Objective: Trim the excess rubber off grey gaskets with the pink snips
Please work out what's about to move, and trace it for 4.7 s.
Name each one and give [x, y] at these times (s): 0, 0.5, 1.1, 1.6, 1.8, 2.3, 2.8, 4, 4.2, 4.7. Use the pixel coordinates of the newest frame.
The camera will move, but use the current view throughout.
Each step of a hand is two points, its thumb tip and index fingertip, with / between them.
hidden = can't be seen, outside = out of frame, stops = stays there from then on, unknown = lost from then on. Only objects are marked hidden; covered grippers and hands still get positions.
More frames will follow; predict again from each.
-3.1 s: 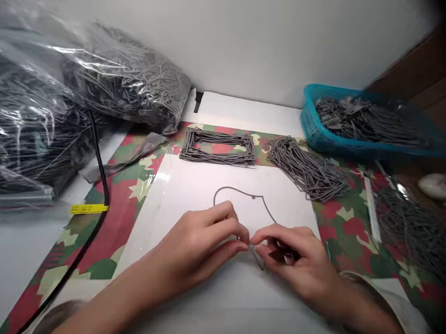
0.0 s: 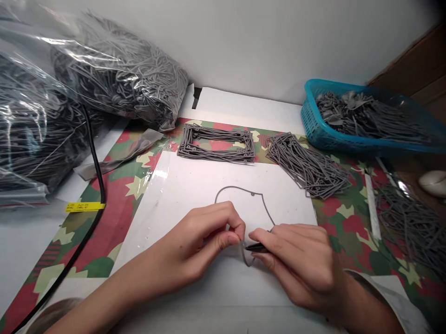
pink thread snips: [262, 248] [262, 248] [261, 248] [260, 248] [260, 248] [272, 241] [295, 256] [289, 254] [288, 254] [290, 251]
left hand: [235, 231]/[233, 248] [233, 233]/[233, 249] [233, 234]/[235, 250] [233, 233]/[236, 249] [233, 234]/[237, 250] [233, 234]/[237, 249] [240, 239]/[243, 251] stops
right hand: [259, 252]/[249, 243] [258, 251]/[250, 241] [258, 251]/[250, 240] [257, 252]/[250, 244] [256, 251]/[250, 242] [265, 241]/[258, 234] [257, 249]/[260, 260] [260, 248]/[260, 259] [259, 247]/[259, 259] [263, 244]/[262, 258]

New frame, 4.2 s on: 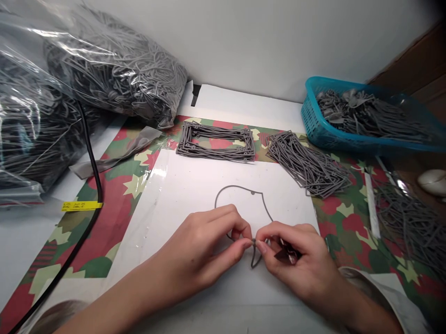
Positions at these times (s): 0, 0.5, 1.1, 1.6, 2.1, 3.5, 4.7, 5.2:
pink thread snips: [289, 253] [291, 251] [304, 228] [295, 222] [290, 221] [266, 207] [307, 203] [310, 206]
grey rubber gasket: [245, 219] [245, 219] [236, 212] [226, 202] [221, 204] [212, 211] [228, 208] [227, 207]
left hand: [241, 239]/[245, 250] [241, 239]/[243, 250] [210, 214]/[214, 227] [218, 207]/[220, 207] [230, 214]/[232, 215] [181, 190]/[187, 200] [163, 206]/[161, 216] [184, 202]/[193, 196]
right hand: [259, 246]/[259, 258] [264, 243]/[263, 257] [280, 216]/[283, 230] [276, 215]/[278, 223] [273, 219]/[272, 223] [275, 208]/[256, 200] [300, 201]/[296, 183] [304, 201]/[296, 191]

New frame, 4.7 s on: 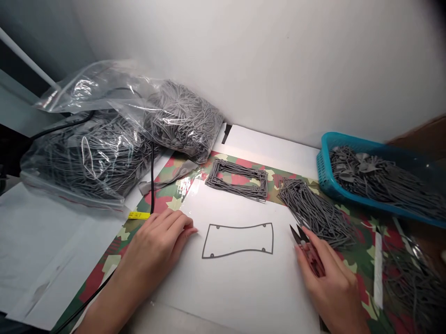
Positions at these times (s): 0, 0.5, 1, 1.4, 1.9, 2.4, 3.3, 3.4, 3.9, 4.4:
pink thread snips: [309, 251] [312, 255] hidden hidden hidden [320, 263] stops
grey rubber gasket: [239, 239] [238, 238] [237, 240] [236, 202] [239, 176] hidden hidden hidden hidden hidden
grey rubber gasket: hidden hidden hidden hidden hidden hidden [349, 174] [368, 188] [237, 229] [233, 225]
left hand: [192, 227]/[189, 234] [207, 226]/[213, 222] [206, 230]/[206, 234] [207, 185]/[207, 192] [221, 168]/[216, 160] [228, 168]/[226, 161] [217, 206]/[209, 197] [217, 205]/[209, 196] [205, 219]/[228, 212] [206, 240]/[204, 221]
right hand: [302, 248]/[301, 231] [305, 250]/[299, 238] [273, 228]/[267, 234] [271, 192]/[267, 198] [253, 178]/[256, 174] [289, 177]/[291, 171] [383, 146]/[369, 154] [392, 159]/[380, 167] [262, 204]/[270, 204] [285, 214]/[292, 224]

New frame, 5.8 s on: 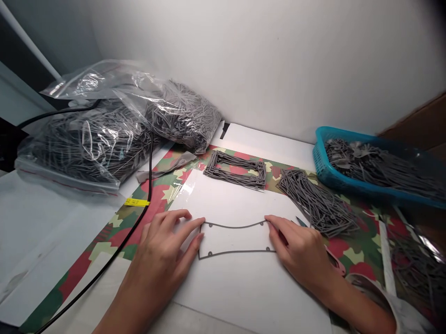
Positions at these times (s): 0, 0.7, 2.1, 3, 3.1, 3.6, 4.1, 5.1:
grey rubber gasket: [237, 238] [237, 240] [231, 239] [231, 239] [231, 239] [231, 240] [238, 207] [235, 168]
left hand: [196, 233]/[205, 221] [190, 234]/[197, 234] [158, 238]/[177, 228] [165, 239]/[185, 230] [179, 234]/[191, 228] [195, 236]/[198, 243] [210, 179]/[211, 190] [217, 150]/[209, 144]
right hand: [273, 225]/[265, 219] [277, 229]/[270, 231] [274, 244]/[285, 272] [267, 231]/[261, 229] [266, 231]/[261, 230] [270, 232]/[266, 239] [268, 184]/[269, 192] [255, 167]/[260, 162]

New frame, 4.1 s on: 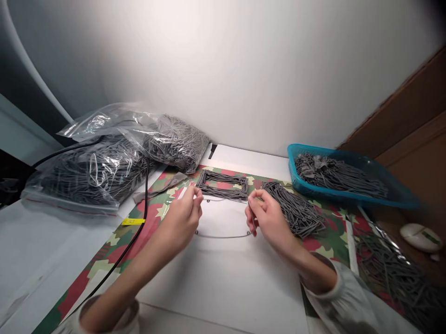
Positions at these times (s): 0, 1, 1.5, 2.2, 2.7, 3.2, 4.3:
grey rubber gasket: [223, 218] [222, 184] hidden hidden hidden hidden hidden
grey rubber gasket: hidden hidden hidden [283, 186] [283, 167] [204, 243] [217, 244]
left hand: [199, 195]/[200, 204] [205, 169]/[199, 165] [195, 176]/[198, 170] [194, 177]/[198, 171] [195, 178]/[199, 172] [195, 181]/[201, 175] [186, 203]/[197, 203]
right hand: [246, 195]/[247, 202] [239, 182]/[244, 177] [264, 175]/[266, 173] [289, 164]/[288, 170] [289, 144]/[296, 151] [227, 202]/[237, 211] [250, 240]/[244, 243]

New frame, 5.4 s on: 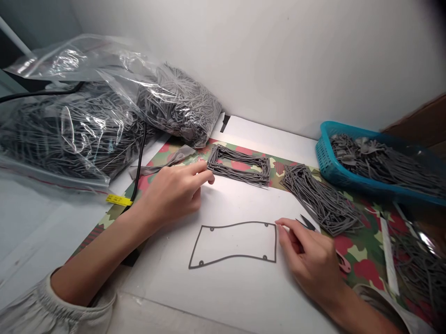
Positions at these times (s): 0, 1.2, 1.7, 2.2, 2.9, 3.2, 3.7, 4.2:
grey rubber gasket: [235, 241] [235, 241] [235, 243] [247, 229] [235, 263] stops
left hand: [192, 184]/[207, 185] [207, 217]/[202, 221] [205, 231]/[200, 232] [217, 208]/[211, 211] [209, 231]/[206, 228] [207, 229]/[207, 231] [206, 227]/[200, 232] [206, 226]/[199, 231]
right hand: [281, 228]/[276, 226] [280, 229]/[283, 241] [277, 229]/[277, 235] [306, 230]/[303, 230] [289, 289]/[277, 293] [291, 260]/[281, 268] [286, 254]/[281, 264] [269, 259]/[273, 266]

